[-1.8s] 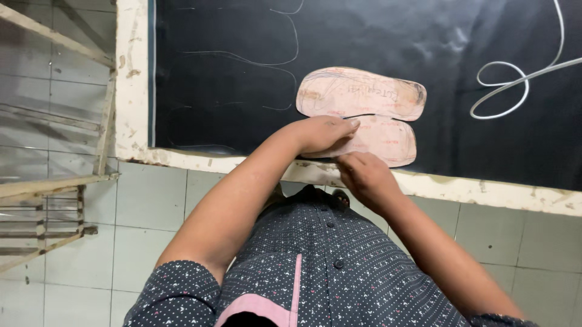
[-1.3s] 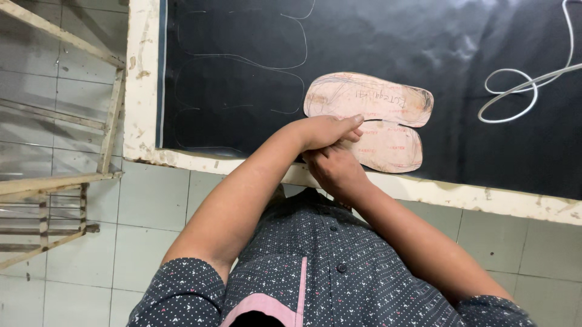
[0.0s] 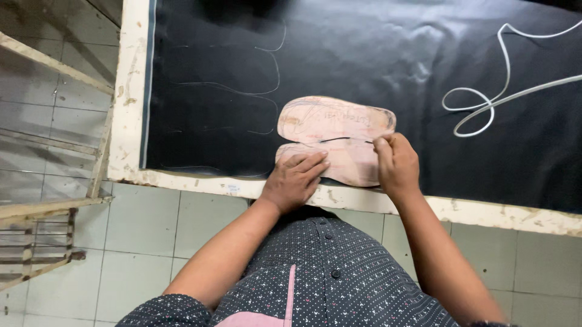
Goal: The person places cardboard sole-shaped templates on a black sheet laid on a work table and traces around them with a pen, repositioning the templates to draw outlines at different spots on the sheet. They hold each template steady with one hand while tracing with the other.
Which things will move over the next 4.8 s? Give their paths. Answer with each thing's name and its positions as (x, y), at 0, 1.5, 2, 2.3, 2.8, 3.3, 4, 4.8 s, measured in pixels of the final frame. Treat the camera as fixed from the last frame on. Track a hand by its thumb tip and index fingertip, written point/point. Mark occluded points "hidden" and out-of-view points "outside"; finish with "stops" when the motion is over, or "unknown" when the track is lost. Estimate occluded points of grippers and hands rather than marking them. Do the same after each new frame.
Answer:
joined pair of pink cardboard sole templates: (335, 140) (351, 82) (358, 90) (363, 81) (370, 79) (367, 89) (380, 90) (386, 93)
thin yellow pen: (373, 142) (413, 119) (424, 127) (431, 119) (438, 118) (432, 125) (323, 109) hidden
left hand: (318, 181)/(326, 163) (294, 118)/(283, 99) (301, 127)/(295, 112) (307, 119)/(302, 103) (314, 118)/(308, 104) (315, 126)/(323, 120) (393, 160)/(385, 124) (399, 161)/(395, 123)
right hand: (380, 141)/(378, 143) (397, 124)/(400, 109) (408, 130)/(410, 121) (415, 121)/(418, 112) (420, 119)/(424, 112) (418, 128)/(429, 124) (321, 103)/(321, 103) (347, 81)/(348, 82)

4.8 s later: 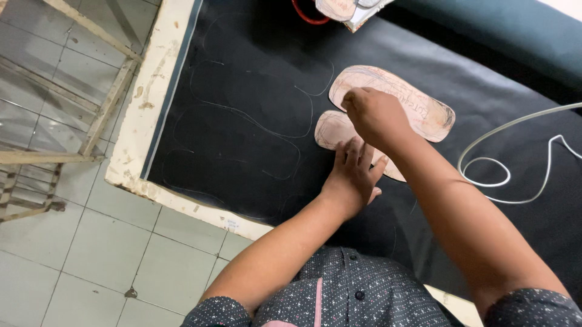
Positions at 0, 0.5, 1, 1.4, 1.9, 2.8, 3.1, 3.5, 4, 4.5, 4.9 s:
joined pair of pink cardboard sole templates: (384, 124) (379, 125) (370, 125) (362, 121) (358, 115) (359, 116) (360, 112) (360, 111) (361, 108) (357, 121) (389, 198)
thin yellow pen: hidden hidden hidden (400, 134) hidden hidden (379, 117) (353, 111) hidden hidden hidden
left hand: (378, 193)/(384, 156) (374, 196)/(382, 159) (364, 197)/(373, 159) (355, 194)/(366, 157) (356, 152)/(353, 147) (343, 93)/(346, 127) (333, 143)/(340, 135) (336, 143)/(344, 133) (334, 144)/(344, 130) (336, 129)/(338, 105) (329, 114)/(327, 92)
right hand: (348, 103)/(349, 104) (377, 64)/(381, 63) (447, 128)/(450, 125) (403, 134)/(407, 130) (396, 181)/(399, 176) (289, 144)/(291, 135) (373, 119)/(373, 118) (360, 113)/(360, 109) (421, 131)/(418, 130) (379, 172)/(379, 180) (430, 246)/(432, 243)

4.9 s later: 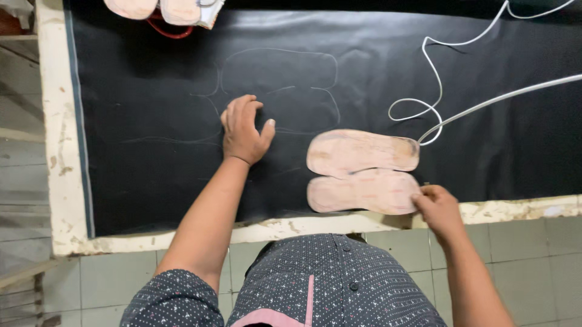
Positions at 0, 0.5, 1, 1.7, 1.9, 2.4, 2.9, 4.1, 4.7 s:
joined pair of pink cardboard sole templates: (363, 171) (380, 146) (380, 151) (381, 153) (381, 153) (379, 153) (377, 152) (375, 144) (383, 150)
left hand: (271, 124)/(260, 106) (323, 174)/(318, 153) (331, 201)/(324, 172) (333, 194)/(327, 174) (333, 195)/(328, 175) (332, 197)/(326, 176) (329, 195)/(325, 175) (372, 211)/(365, 194) (379, 212)/(380, 182)
right hand: (415, 196)/(417, 192) (432, 177)/(434, 172) (432, 173)/(430, 171) (430, 177)/(430, 174) (430, 177)/(430, 173) (427, 175)/(429, 172) (425, 174)/(427, 172) (340, 183)/(339, 180) (353, 158)/(351, 156)

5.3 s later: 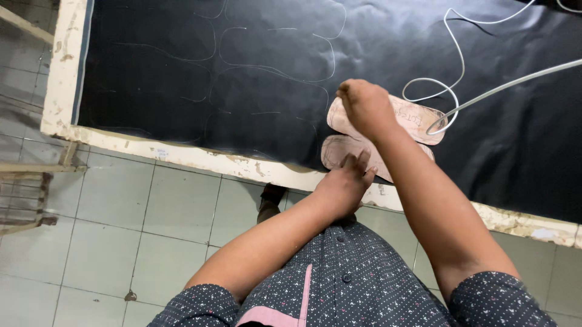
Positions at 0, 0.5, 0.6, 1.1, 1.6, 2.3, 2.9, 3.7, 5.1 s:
joined pair of pink cardboard sole templates: (383, 135) (381, 136) (382, 136) (379, 136) (381, 137) (379, 137) (382, 140) (376, 139) (400, 67)
thin yellow pen: hidden (439, 108) (450, 115) (422, 144) (433, 184) (360, 175) (376, 159) (397, 138) hidden
left hand: (358, 200)/(373, 167) (355, 203)/(372, 168) (355, 202)/(373, 167) (353, 198)/(372, 167) (362, 195)/(371, 171) (372, 147)/(357, 162) (362, 147)/(366, 154) (347, 175)/(356, 159) (335, 129)/(330, 109)
right hand: (339, 93)/(341, 90) (438, 110)/(439, 106) (449, 116)/(451, 113) (424, 141)/(428, 139) (434, 186)/(437, 183) (364, 181)/(363, 175) (347, 177)/(347, 173) (398, 137)/(401, 135) (442, 107)/(443, 98)

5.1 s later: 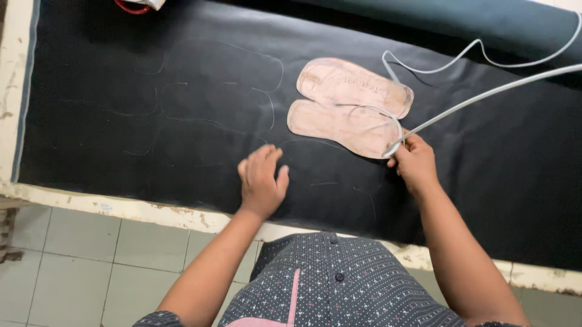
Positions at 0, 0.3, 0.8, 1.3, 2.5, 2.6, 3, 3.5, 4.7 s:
joined pair of pink cardboard sole templates: (350, 106) (339, 106) (338, 106) (338, 106) (338, 105) (338, 105) (339, 107) (342, 107) (347, 109)
left hand: (285, 171)/(279, 152) (281, 138)/(274, 115) (279, 137)/(277, 118) (279, 137)/(277, 118) (279, 138)/(276, 119) (279, 140)/(282, 122) (347, 175)/(346, 145) (356, 180)/(350, 150) (360, 177)/(361, 159)
right hand: (390, 145)/(392, 135) (382, 140)/(386, 131) (384, 141)/(388, 134) (382, 143)/(387, 138) (382, 143)/(386, 137) (382, 143)/(386, 138) (369, 153)/(373, 147) (317, 137)/(319, 134) (298, 139)/(298, 135)

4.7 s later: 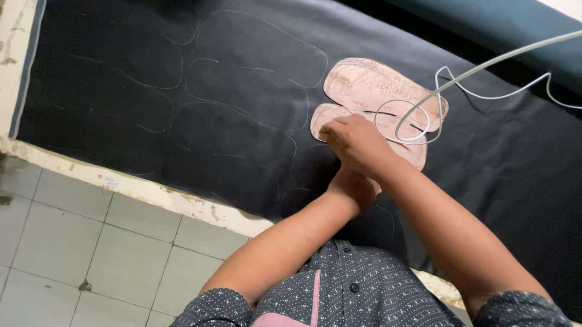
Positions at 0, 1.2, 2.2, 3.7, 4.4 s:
thin yellow pen: hidden hidden (411, 130) (404, 143) (406, 120)
left hand: (379, 186)/(382, 167) (370, 195)/(374, 154) (369, 198)/(375, 157) (362, 143)/(371, 138) (360, 153)/(372, 140)
right hand: (326, 139)/(326, 135) (365, 55)/(368, 54) (415, 132)/(417, 128) (396, 137)/(393, 136) (409, 119)/(411, 118)

